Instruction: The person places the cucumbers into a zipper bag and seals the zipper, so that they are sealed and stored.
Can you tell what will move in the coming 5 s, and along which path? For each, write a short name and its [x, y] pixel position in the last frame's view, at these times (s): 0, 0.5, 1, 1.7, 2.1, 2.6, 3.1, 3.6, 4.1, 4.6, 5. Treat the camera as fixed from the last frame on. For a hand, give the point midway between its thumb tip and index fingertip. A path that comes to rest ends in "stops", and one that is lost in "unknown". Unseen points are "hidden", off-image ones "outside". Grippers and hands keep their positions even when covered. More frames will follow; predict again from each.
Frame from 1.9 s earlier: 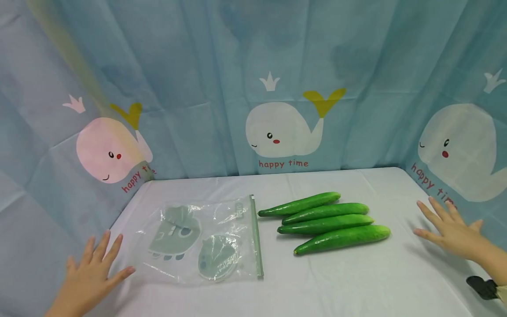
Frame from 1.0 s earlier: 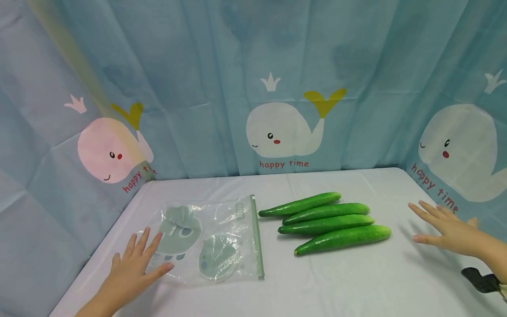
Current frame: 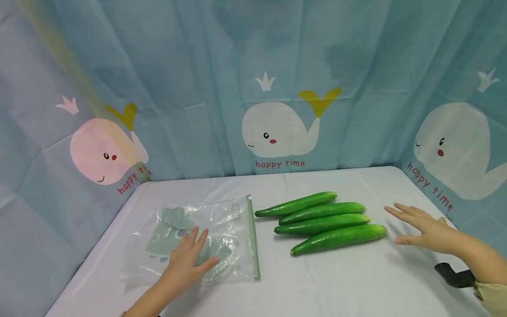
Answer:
left hand: [207, 245] [229, 246] [244, 240] [249, 232] [248, 233] [244, 233] [242, 234] [240, 234] [235, 231] stops
right hand: [386, 223] [373, 229] [366, 234] [360, 239] [361, 237] [361, 240] [361, 240] [361, 240] [365, 244] [366, 246] [363, 248]

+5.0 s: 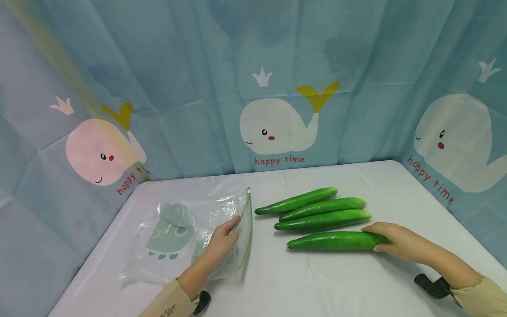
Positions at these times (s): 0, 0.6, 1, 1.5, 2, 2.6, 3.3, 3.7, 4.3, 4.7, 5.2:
green cucumber: [340, 241] [323, 227] [310, 226] [302, 222] [295, 218] [286, 212] [274, 206] [269, 208] [260, 207] [254, 208] [246, 209]
right hand: [364, 243] [348, 232] [335, 231] [324, 226] [315, 221] [304, 213] [290, 199] [286, 203] [279, 201] [281, 199] [276, 201]

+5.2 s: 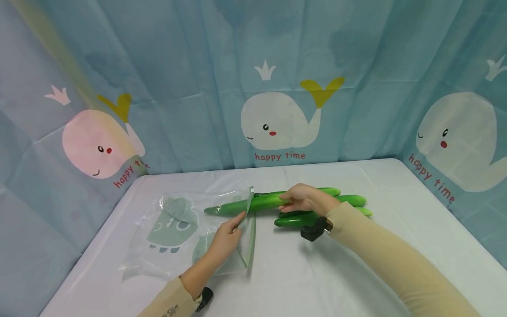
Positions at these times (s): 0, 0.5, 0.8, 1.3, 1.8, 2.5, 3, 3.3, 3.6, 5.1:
green cucumber: [246, 205] [238, 206] [233, 207] [228, 208] [222, 209] [211, 209] [207, 209] stops
right hand: [277, 198] [269, 199] [263, 201] [261, 201] [253, 202] [247, 206] [241, 209] [248, 206] [263, 199] [347, 200]

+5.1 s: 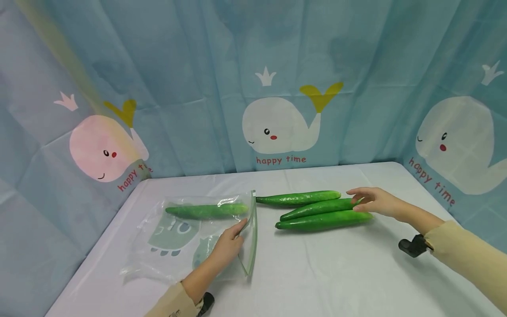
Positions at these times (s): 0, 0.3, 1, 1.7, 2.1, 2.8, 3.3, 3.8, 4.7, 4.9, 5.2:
green cucumber: [324, 221] [324, 221] [326, 224] [325, 221] [320, 219] [304, 219] [296, 218] [284, 218] [267, 219] [264, 219] [258, 220]
right hand: [347, 202] [347, 211] [348, 222] [352, 214] [344, 211] [327, 211] [315, 210] [304, 210] [288, 212] [285, 212] [281, 213]

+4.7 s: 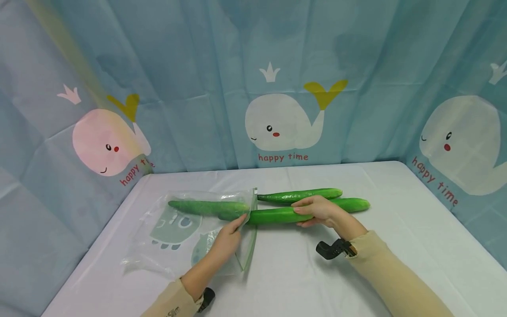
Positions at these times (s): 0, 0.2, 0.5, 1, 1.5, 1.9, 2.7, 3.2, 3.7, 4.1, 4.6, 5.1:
green cucumber: [269, 216] [266, 216] [260, 217] [254, 219] [248, 219] [241, 219] [228, 219] [223, 218] [217, 218] [212, 218] [207, 218] [205, 218]
right hand: [290, 209] [287, 210] [283, 211] [276, 215] [275, 219] [270, 218] [259, 221] [255, 221] [250, 222] [247, 221] [244, 223] [248, 222]

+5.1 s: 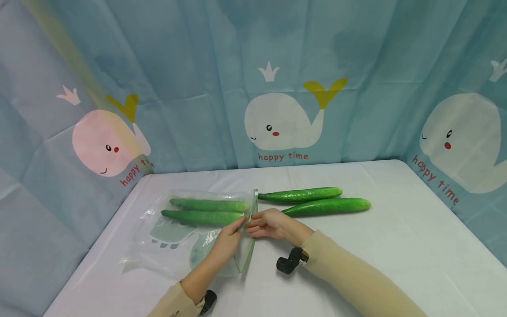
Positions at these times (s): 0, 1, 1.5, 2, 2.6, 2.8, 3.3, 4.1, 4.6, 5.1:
right hand: [248, 222] [300, 210] [322, 201] [337, 195] [345, 199] [346, 201] [346, 204] [349, 207] [356, 207] [357, 208]

